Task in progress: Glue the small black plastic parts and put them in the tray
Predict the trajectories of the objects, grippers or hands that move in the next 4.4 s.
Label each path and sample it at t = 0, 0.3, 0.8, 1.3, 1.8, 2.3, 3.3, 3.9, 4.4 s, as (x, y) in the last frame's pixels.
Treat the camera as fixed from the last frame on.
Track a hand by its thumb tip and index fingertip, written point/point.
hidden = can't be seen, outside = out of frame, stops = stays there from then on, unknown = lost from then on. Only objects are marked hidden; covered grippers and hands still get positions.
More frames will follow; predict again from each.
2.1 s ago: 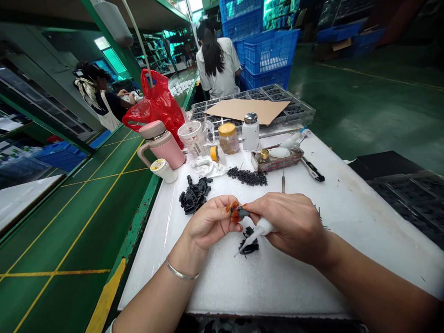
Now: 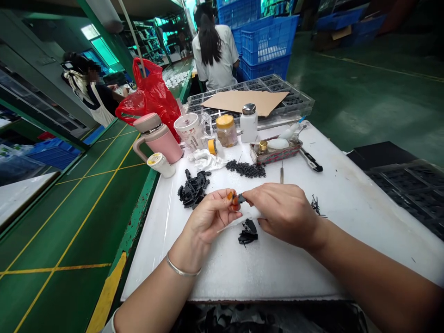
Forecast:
white glue bottle with needle tip: (253, 213) (251, 216) (261, 198) (269, 185) (265, 197) (277, 182) (314, 205) (315, 207) (318, 201)
small black plastic part: (241, 198) (241, 199) (243, 196) (253, 192) (255, 216) stops
small black plastic part: hidden hidden hidden hidden hidden (204, 201) (225, 220) (219, 208) (214, 190)
left hand: (238, 202)/(237, 198) (238, 203)/(235, 197) (239, 200)/(236, 198) (224, 184)/(220, 176) (211, 179)/(209, 176) (207, 205)/(212, 200) (203, 187)/(208, 189) (221, 214)/(227, 210) (217, 194)/(225, 184)
right hand: (259, 200)/(249, 207) (255, 202)/(248, 208) (250, 197)/(252, 205) (259, 194)/(263, 201) (258, 210)/(260, 213) (274, 190)/(272, 193) (308, 210)/(305, 212) (313, 214)/(307, 214) (323, 212)/(311, 212)

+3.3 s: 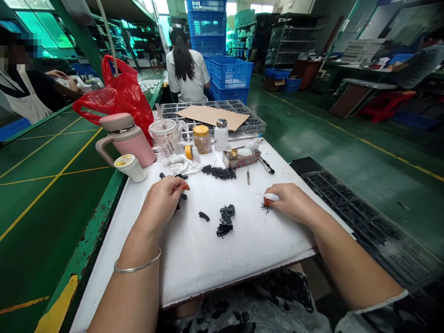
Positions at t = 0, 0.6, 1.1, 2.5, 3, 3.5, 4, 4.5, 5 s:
white glue bottle with needle tip: (271, 197) (272, 199) (273, 193) (230, 181) (218, 194) (227, 185) (226, 180) (232, 172) (243, 163)
small black plastic part: (204, 216) (199, 206) (198, 186) (199, 190) (207, 188) (207, 188) (208, 189) (204, 187) (204, 191)
left hand: (183, 186)/(188, 189) (201, 211)/(206, 207) (201, 188)/(206, 181) (198, 186)/(198, 181) (211, 193)/(204, 182) (211, 186)/(205, 182) (212, 187)/(209, 184) (210, 189)/(201, 173) (208, 193)/(204, 174)
right hand: (267, 201)/(265, 204) (271, 204)/(267, 205) (277, 201)/(270, 202) (208, 180)/(208, 183) (223, 190)/(212, 191) (212, 183)/(213, 188) (209, 189)/(214, 189) (227, 167)/(221, 166) (238, 161)/(237, 164)

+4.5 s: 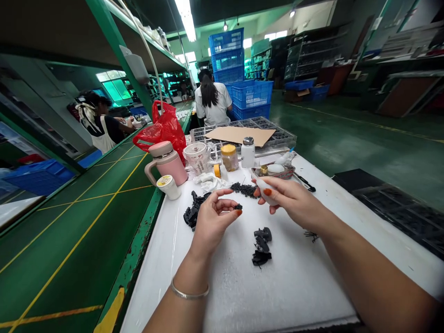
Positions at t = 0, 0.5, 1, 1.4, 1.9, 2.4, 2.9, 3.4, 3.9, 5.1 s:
white glue bottle with needle tip: (267, 191) (280, 182) (276, 188) (276, 189) (286, 175) (260, 202) (286, 184) (282, 186) (275, 191) (264, 216)
small black plastic part: (237, 207) (238, 212) (240, 214) (239, 214) (240, 212) (242, 208) (268, 184) (261, 187) (255, 203) (244, 217)
left hand: (244, 210)/(233, 192) (241, 214)/(236, 193) (241, 216)/(239, 194) (241, 216)/(240, 194) (244, 214)/(236, 193) (247, 211)/(230, 186) (222, 191)/(214, 184) (245, 195)/(250, 199) (242, 194)/(239, 197) (241, 207)/(239, 208)
right hand: (262, 186)/(254, 184) (275, 180)/(273, 183) (267, 188)/(270, 190) (268, 188)/(271, 191) (286, 169)/(284, 175) (242, 207)/(247, 212) (270, 177)/(274, 187) (267, 179)/(270, 187) (256, 198)/(262, 206) (248, 218)/(257, 223)

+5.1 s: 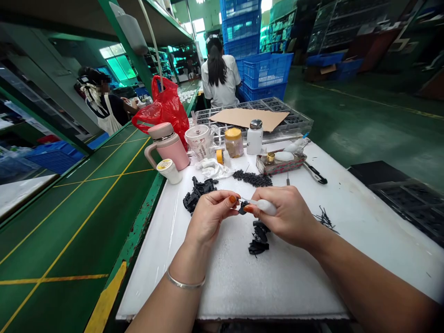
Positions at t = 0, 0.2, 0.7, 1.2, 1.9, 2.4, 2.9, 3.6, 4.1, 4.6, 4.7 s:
white glue bottle with needle tip: (265, 207) (265, 208) (263, 209) (264, 209) (264, 206) (262, 207) (262, 218) (262, 217) (259, 214) (271, 208) (273, 200)
small black plastic part: (243, 207) (243, 208) (242, 209) (242, 209) (243, 209) (243, 209) (241, 219) (242, 230) (242, 229) (269, 228) (272, 233)
left hand: (240, 196)/(238, 198) (240, 198)/(240, 199) (241, 200)/(239, 201) (240, 198)/(239, 202) (241, 199)/(239, 201) (242, 200)/(240, 202) (241, 215)/(235, 215) (242, 224)/(233, 224) (242, 223)/(235, 223) (201, 176)/(198, 181) (205, 181)/(204, 183)
right hand: (247, 208)/(256, 214) (248, 208)/(254, 214) (250, 209)/(253, 213) (251, 209)/(255, 214) (248, 208)/(257, 215) (250, 208)/(256, 214) (254, 216)/(256, 224) (249, 224)/(255, 231) (248, 225)/(255, 233) (267, 225)/(274, 225) (265, 218)/(277, 214)

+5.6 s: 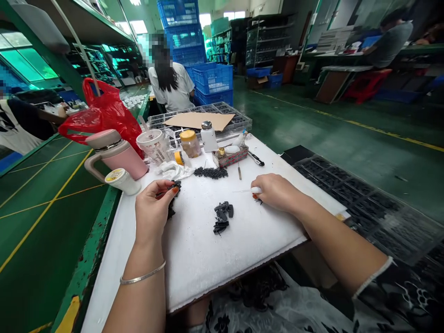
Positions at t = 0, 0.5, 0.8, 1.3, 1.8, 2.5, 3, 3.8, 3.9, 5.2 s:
white glue bottle with needle tip: (255, 191) (248, 170) (219, 165) (208, 190) (221, 178) (214, 195) (211, 199) (214, 189) (216, 185) (226, 163)
small black plastic part: (176, 186) (186, 189) (189, 192) (168, 185) (186, 191) (195, 194) (195, 194) (196, 195) (196, 193) (199, 194)
left hand: (180, 187)/(175, 183) (190, 190)/(188, 185) (192, 194)/(191, 189) (170, 183)/(168, 182) (187, 191)/(185, 189) (201, 199)/(198, 191) (199, 195)/(200, 190) (201, 195)/(199, 191) (200, 194)/(200, 188) (203, 197)/(194, 180)
right hand: (259, 194)/(256, 196) (238, 177)/(236, 180) (195, 177)/(201, 175) (209, 197)/(203, 201) (202, 183)/(203, 184) (206, 190)/(201, 193) (208, 191)/(201, 195) (205, 189)/(202, 193) (201, 188)/(202, 191) (216, 161)/(223, 167)

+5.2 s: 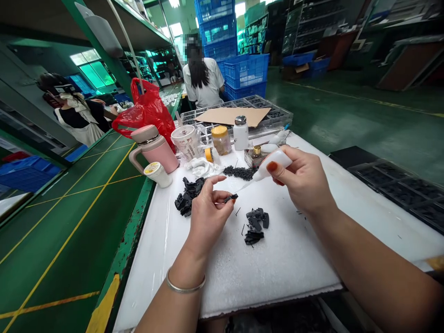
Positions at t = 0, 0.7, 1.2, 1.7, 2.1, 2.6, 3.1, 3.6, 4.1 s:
white glue bottle with needle tip: (273, 165) (271, 168) (271, 168) (266, 170) (252, 190) (284, 166) (285, 164) (267, 177) (263, 184)
small black plastic part: (232, 197) (234, 198) (234, 198) (232, 194) (233, 192) (258, 172) (258, 171) (246, 186) (243, 194)
left hand: (236, 200)/(227, 180) (235, 202)/(230, 182) (234, 202)/(229, 182) (236, 196)/(221, 175) (238, 196)/(216, 172) (219, 171)/(217, 166) (246, 177)/(247, 182) (236, 180)/(234, 179) (237, 190)/(235, 186)
right hand: (264, 162)/(266, 169) (258, 169)/(262, 173) (258, 168)/(263, 174) (252, 183)/(259, 165) (232, 193)/(240, 200) (259, 164)/(268, 182) (262, 161)/(269, 179) (245, 181)/(252, 191) (239, 191)/(248, 200)

